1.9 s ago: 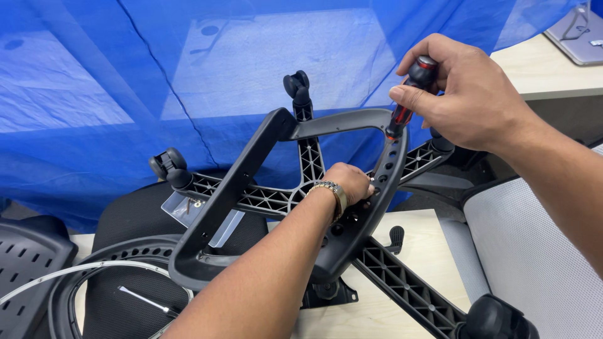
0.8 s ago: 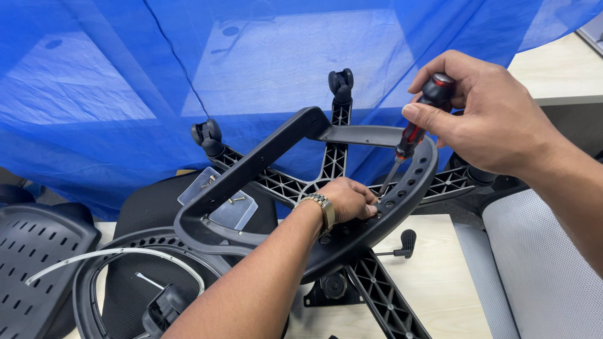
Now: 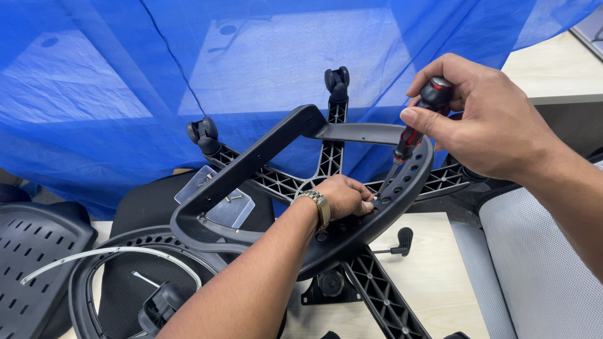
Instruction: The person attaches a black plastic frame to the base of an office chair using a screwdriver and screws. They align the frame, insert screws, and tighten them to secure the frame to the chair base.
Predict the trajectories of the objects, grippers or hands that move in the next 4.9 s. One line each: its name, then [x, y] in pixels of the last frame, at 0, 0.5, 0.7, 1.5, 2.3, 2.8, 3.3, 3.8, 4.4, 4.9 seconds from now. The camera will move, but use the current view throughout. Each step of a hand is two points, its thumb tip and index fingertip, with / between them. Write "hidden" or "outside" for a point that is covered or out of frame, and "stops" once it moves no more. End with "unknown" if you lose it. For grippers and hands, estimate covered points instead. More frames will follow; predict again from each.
red and black screwdriver: [412, 136] [407, 138] [403, 141] [398, 146] [380, 153] [365, 150] [364, 145] [369, 146] [358, 154] [359, 154]
left hand: [373, 208]/[374, 202] [375, 210]/[374, 204] [375, 210]/[374, 203] [373, 210]/[376, 205] [373, 212]/[373, 208] [372, 212]/[363, 215] [372, 209]/[367, 215] [373, 213]/[372, 207] [377, 213]/[375, 210] [373, 211]/[370, 215]
right hand: [405, 114]/[413, 98] [399, 118]/[409, 101] [397, 128]/[405, 115] [386, 136]/[409, 134] [375, 152]/[379, 132] [351, 134]/[344, 117] [342, 106]/[340, 104] [348, 133]/[334, 116] [324, 122]/[330, 102] [340, 140]/[317, 129]

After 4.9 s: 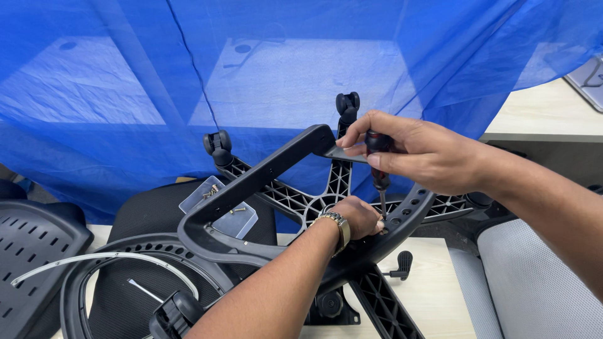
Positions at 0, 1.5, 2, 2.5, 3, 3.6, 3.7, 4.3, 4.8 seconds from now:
red and black screwdriver: [380, 173] [387, 167] [388, 160] [388, 155] [390, 161] [384, 163] [383, 166] [367, 163] [379, 158]
left hand: [378, 228]/[375, 232] [382, 224]/[381, 219] [383, 228]/[382, 224] [387, 226]/[384, 222] [385, 223]/[382, 223] [386, 224]/[384, 220] [384, 225]/[378, 229] [385, 222]/[378, 223] [385, 226]/[380, 229]
right hand: [363, 159]/[341, 147] [383, 154]/[366, 116] [380, 137]/[369, 114] [378, 134]/[381, 114] [379, 141]/[359, 111] [366, 150]/[368, 121] [366, 145]/[357, 118] [347, 151]/[338, 121] [365, 143]/[369, 106]

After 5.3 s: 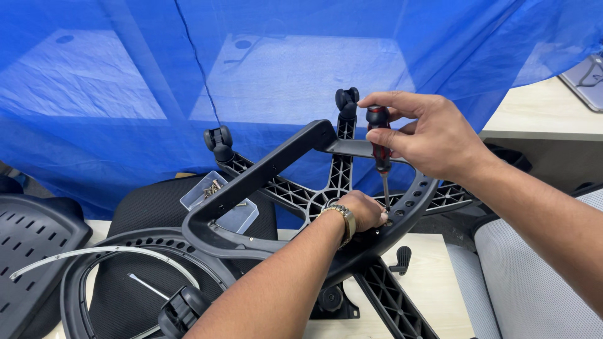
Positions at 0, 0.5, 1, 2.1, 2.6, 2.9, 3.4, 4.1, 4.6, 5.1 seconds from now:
red and black screwdriver: [382, 153] [406, 150] [391, 157] [490, 163] [471, 214] [459, 216] [495, 256] [504, 307] [501, 318] [487, 292]
black plastic frame with holes: [312, 204] [307, 204] [308, 203] [309, 203] [316, 201] [312, 207] [330, 200] [333, 201] [327, 213] [324, 211]
left hand: [383, 219]/[382, 222] [384, 217]/[384, 209] [385, 219]/[382, 215] [384, 216]/[380, 215] [308, 184]/[306, 181] [224, 210]/[204, 192] [216, 167]/[205, 172] [255, 162]/[241, 134] [258, 177]/[232, 159] [252, 181]/[244, 165]
right hand: [372, 137]/[364, 106] [389, 130]/[415, 112] [377, 141]/[374, 117] [497, 112]/[494, 109] [415, 165]/[430, 165] [421, 167]/[431, 184] [455, 188]/[462, 214] [447, 237]/[453, 262] [423, 280]/[441, 313] [400, 246]/[422, 281]

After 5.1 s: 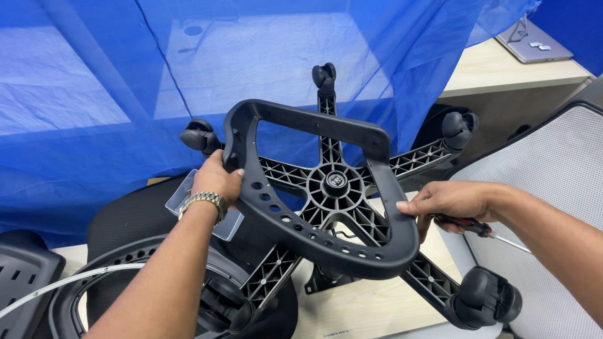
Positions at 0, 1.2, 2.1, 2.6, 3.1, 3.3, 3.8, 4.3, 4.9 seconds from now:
red and black screwdriver: [477, 228] [384, 186] [385, 177] [359, 133] [208, 164] [207, 178] [232, 169] [237, 224] [250, 231]
clear plastic box of screws: [202, 205] [202, 205] [202, 205] [202, 205] [202, 205] [202, 205] [204, 193] [114, 196] [119, 206]
left hand: [241, 172]/[228, 158] [271, 185]/[225, 154] [268, 167]/[236, 152] [216, 183]/[213, 182] [205, 223]/[209, 206] [211, 220]/[217, 201] [207, 208]/[209, 208] [138, 217]/[144, 212] [113, 209]/[114, 197]
right hand: [398, 205]/[419, 233] [358, 206]/[368, 198] [361, 196]/[374, 192] [334, 113]/[334, 102] [199, 160]/[204, 139] [197, 170]/[208, 152] [232, 142]/[242, 143] [181, 179]/[199, 183] [202, 189]/[214, 171]

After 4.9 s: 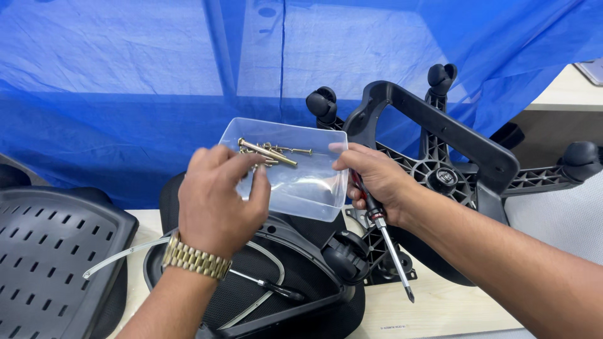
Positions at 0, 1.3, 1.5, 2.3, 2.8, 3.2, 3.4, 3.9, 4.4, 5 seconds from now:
red and black screwdriver: [376, 213] [368, 216] [367, 216] [366, 216] [366, 212] [367, 210] [367, 211] [370, 213] [442, 212] [468, 198]
clear plastic box of screws: [283, 169] [277, 166] [276, 169] [278, 166] [276, 164] [286, 162] [282, 160] [280, 168] [258, 166] [295, 186]
left hand: [262, 173]/[262, 161] [269, 144]/[261, 138] [282, 143]/[261, 135] [274, 143]/[266, 138] [282, 145]/[270, 138] [275, 119]/[270, 113] [245, 106]/[230, 111] [251, 154]/[243, 170] [233, 160]/[221, 171] [281, 176]/[271, 177]
right hand: [337, 165]/[330, 150] [330, 168]/[328, 146] [329, 170]/[326, 150] [326, 170]/[325, 150] [328, 165]/[328, 151] [331, 162]/[331, 154] [332, 160]/[333, 153] [321, 166]/[327, 162] [371, 159]/[365, 162] [402, 147]/[395, 157]

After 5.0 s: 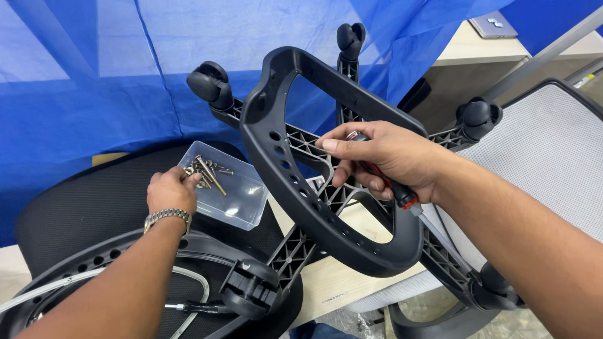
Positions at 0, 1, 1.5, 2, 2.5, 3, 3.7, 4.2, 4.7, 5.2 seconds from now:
red and black screwdriver: [403, 195] [438, 164] [436, 163] [451, 178] [405, 200] [408, 212] [406, 208] [428, 224] [428, 227] [438, 181]
clear plastic box of screws: [220, 184] [237, 192] stops
left hand: [199, 176]/[187, 179] [215, 145]/[215, 181] [362, 113]/[355, 148] [397, 134]/[389, 165] [351, 209]/[360, 201] [406, 263]/[367, 243] [406, 265]/[360, 246] [408, 263]/[364, 245] [403, 266]/[362, 244] [406, 261]/[364, 240]
right hand: [328, 142]/[322, 151] [382, 127]/[388, 134] [391, 139]/[379, 135] [409, 154]/[400, 155] [405, 226]/[397, 221] [409, 235]/[397, 231] [405, 237]/[400, 234] [425, 236]/[398, 237] [428, 238]/[397, 240] [421, 192]/[393, 183]

